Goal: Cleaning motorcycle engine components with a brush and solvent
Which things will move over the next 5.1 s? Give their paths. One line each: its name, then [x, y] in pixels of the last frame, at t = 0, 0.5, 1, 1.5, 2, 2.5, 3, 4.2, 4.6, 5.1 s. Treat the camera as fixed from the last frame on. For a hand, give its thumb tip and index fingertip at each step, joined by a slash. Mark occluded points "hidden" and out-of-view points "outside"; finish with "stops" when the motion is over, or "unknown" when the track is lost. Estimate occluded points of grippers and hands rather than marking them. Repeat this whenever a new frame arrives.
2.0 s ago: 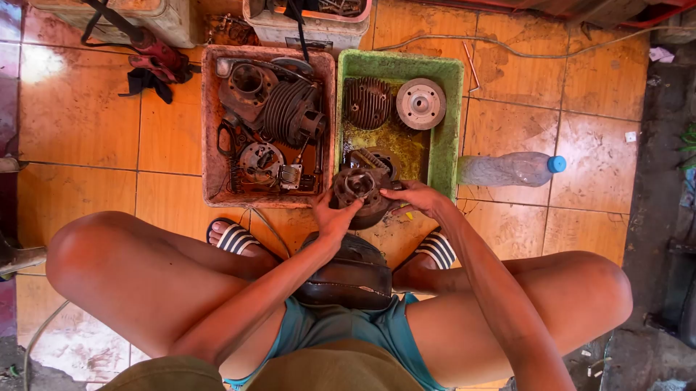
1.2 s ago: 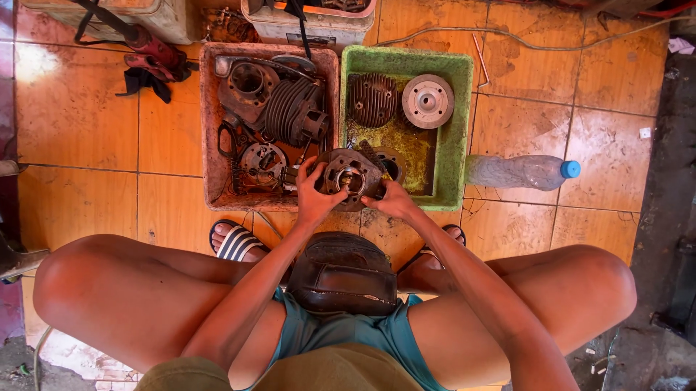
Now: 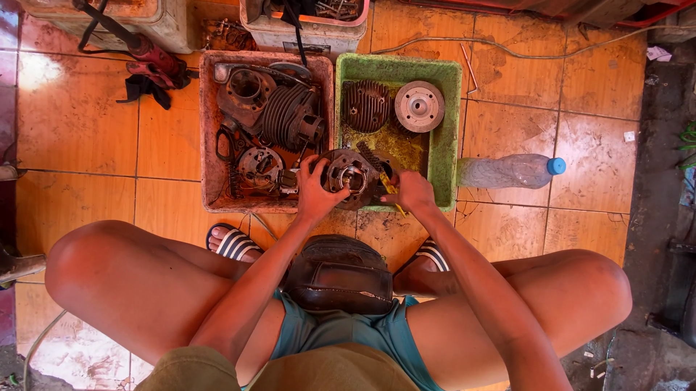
yellow-handled wire brush: [384, 179] [385, 179] [385, 180] [385, 180] [386, 172] [382, 196] stops
right hand: [382, 203]/[395, 188] [395, 209]/[401, 188] [391, 209]/[400, 188] [387, 204]/[397, 193] [388, 175]/[399, 175] [385, 198]/[379, 214] [379, 200]/[373, 220] [381, 192]/[376, 207] [384, 191]/[378, 206] [381, 199]/[378, 213]

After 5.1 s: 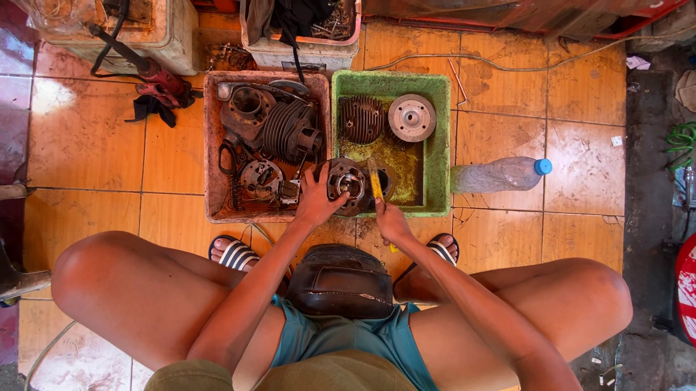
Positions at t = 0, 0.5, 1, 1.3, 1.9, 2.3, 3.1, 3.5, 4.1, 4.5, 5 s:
dark metal engine cylinder block: [346, 187] [345, 187] [346, 186] [345, 187] [347, 187] [347, 188] [346, 186] [368, 189] [352, 185] [352, 185] [345, 188]
yellow-handled wire brush: [378, 197] [376, 195] [380, 195] [381, 192] [399, 186] [401, 187] [389, 187] [386, 200] stops
clear plastic bottle with blue cap: [500, 175] [500, 175] [500, 175] [500, 175] [500, 175] [500, 175] [500, 175] [500, 175] [481, 191] [501, 161] [421, 191]
left hand: [348, 193]/[326, 164] [349, 192]/[326, 164] [349, 192]/[326, 164] [349, 192]/[327, 165] [348, 192]/[326, 164] [348, 193]/[326, 166] [353, 196]/[325, 158] [396, 175]/[375, 131] [475, 207]/[490, 170] [507, 177]/[492, 139] [324, 172]/[323, 166]
right hand: [378, 204]/[376, 219] [376, 201]/[374, 218] [380, 198]/[377, 215] [382, 195]/[378, 211] [396, 191]/[396, 200] [398, 206]/[410, 196] [383, 197]/[394, 195] [455, 191]/[477, 195] [472, 202]/[478, 196] [490, 174]/[509, 167] [385, 182]/[401, 160]

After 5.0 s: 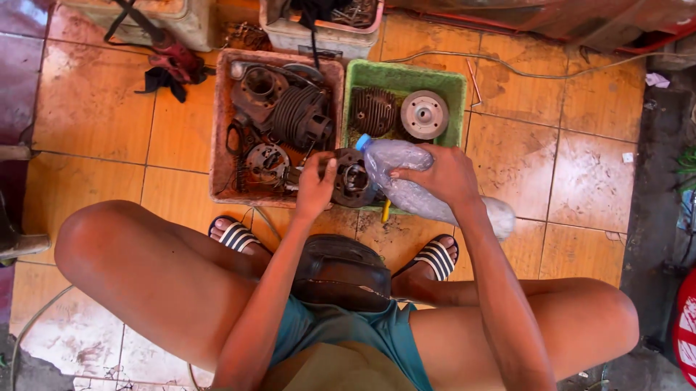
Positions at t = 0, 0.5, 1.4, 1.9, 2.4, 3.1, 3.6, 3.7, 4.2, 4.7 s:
clear plastic bottle with blue cap: [430, 187] [436, 173] [429, 179] [433, 197] [447, 208] [440, 210] [442, 213] [443, 216] [443, 217] [457, 215]
left hand: [332, 160]/[332, 154] [322, 184]/[319, 176] [326, 189]/[322, 182] [335, 196]/[324, 185] [341, 197]/[324, 184] stops
right hand: [394, 175]/[412, 154] [367, 191]/[386, 169] [363, 198]/[381, 177] [369, 212]/[379, 191] [386, 221]/[393, 200] [382, 215]/[391, 194] [383, 222]/[389, 201] [385, 221]/[391, 203] [385, 224]/[388, 205] [400, 211]/[410, 193]

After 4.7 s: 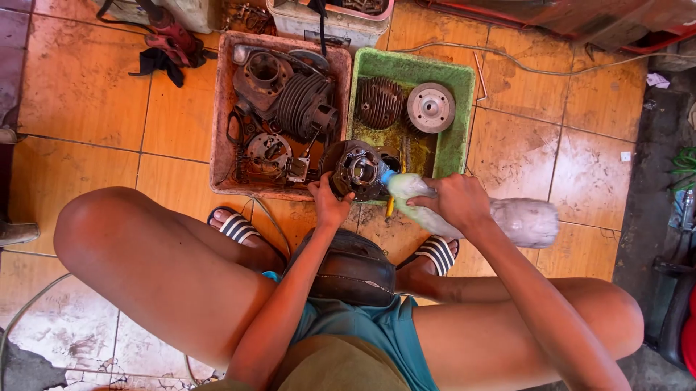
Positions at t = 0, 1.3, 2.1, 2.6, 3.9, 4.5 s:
yellow-handled wire brush: [400, 169] [400, 169] [400, 169] [400, 169] [404, 177] [400, 184]
clear plastic bottle with blue cap: [471, 209] [472, 204] [509, 148] [532, 170] [520, 177] [520, 177]
left hand: [350, 192]/[330, 174] [333, 186]/[326, 172] [490, 155]/[489, 132] [515, 174]/[525, 156] [343, 170]/[336, 159] [320, 156]/[318, 151]
right hand: [413, 204]/[424, 185] [430, 192]/[441, 176] [510, 159]/[529, 158] [525, 179]/[546, 183] [389, 200]/[393, 204] [407, 203]/[400, 210]

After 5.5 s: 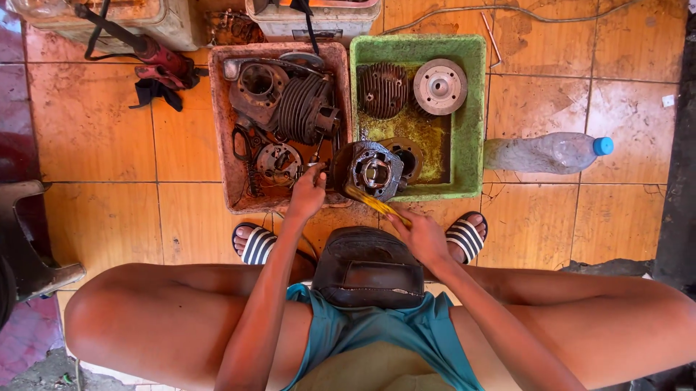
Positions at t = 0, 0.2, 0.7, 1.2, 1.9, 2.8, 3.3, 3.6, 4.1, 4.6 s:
yellow-handled wire brush: [381, 206] [382, 202] [444, 162] [417, 157] [415, 154] [404, 170] [406, 172] [406, 172] [392, 188] [390, 184]
left hand: [320, 173]/[322, 165] [328, 164]/[327, 162] [387, 176]/[345, 150] [371, 177]/[343, 148] [357, 179]/[329, 152] [352, 184]/[329, 157] [358, 183]/[329, 157] [363, 174]/[330, 156] [368, 159]/[334, 154] [366, 160]/[337, 154]
right hand: [390, 216]/[392, 213] [392, 209]/[392, 205] [418, 191]/[432, 191] [379, 178]/[407, 177] [411, 173]/[411, 180] [383, 183]/[402, 182] [387, 180]/[412, 178] [396, 181]/[399, 192] [402, 205]/[398, 187] [396, 197]/[395, 177]

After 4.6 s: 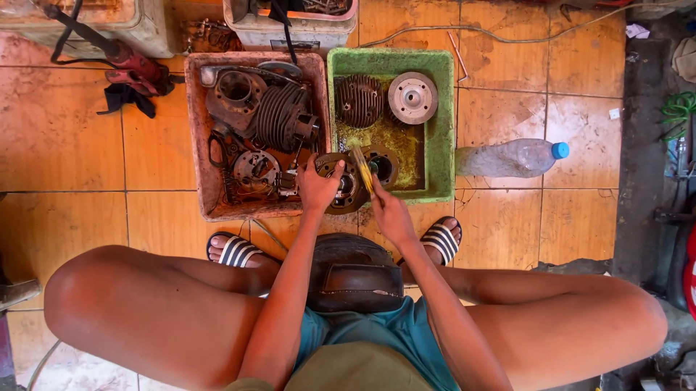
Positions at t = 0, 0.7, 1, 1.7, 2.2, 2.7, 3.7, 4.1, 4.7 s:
yellow-handled wire brush: [369, 184] [369, 191] [366, 169] [374, 193] [373, 186] [372, 181] [395, 160] [369, 157] [354, 151]
left hand: [344, 162]/[316, 157] [343, 161]/[315, 156] [343, 160]/[316, 156] [343, 160]/[315, 156] [341, 164]/[313, 161] [342, 166]/[312, 163] [343, 177]/[304, 167] [342, 172]/[303, 167] [341, 175]/[301, 174]
right hand: [375, 198]/[373, 179] [373, 212]/[370, 189] [369, 190]/[364, 166] [380, 215]/[375, 197] [377, 208]/[374, 184] [377, 202]/[371, 181] [398, 168]/[397, 160] [372, 159]/[373, 157] [358, 154]/[363, 147]

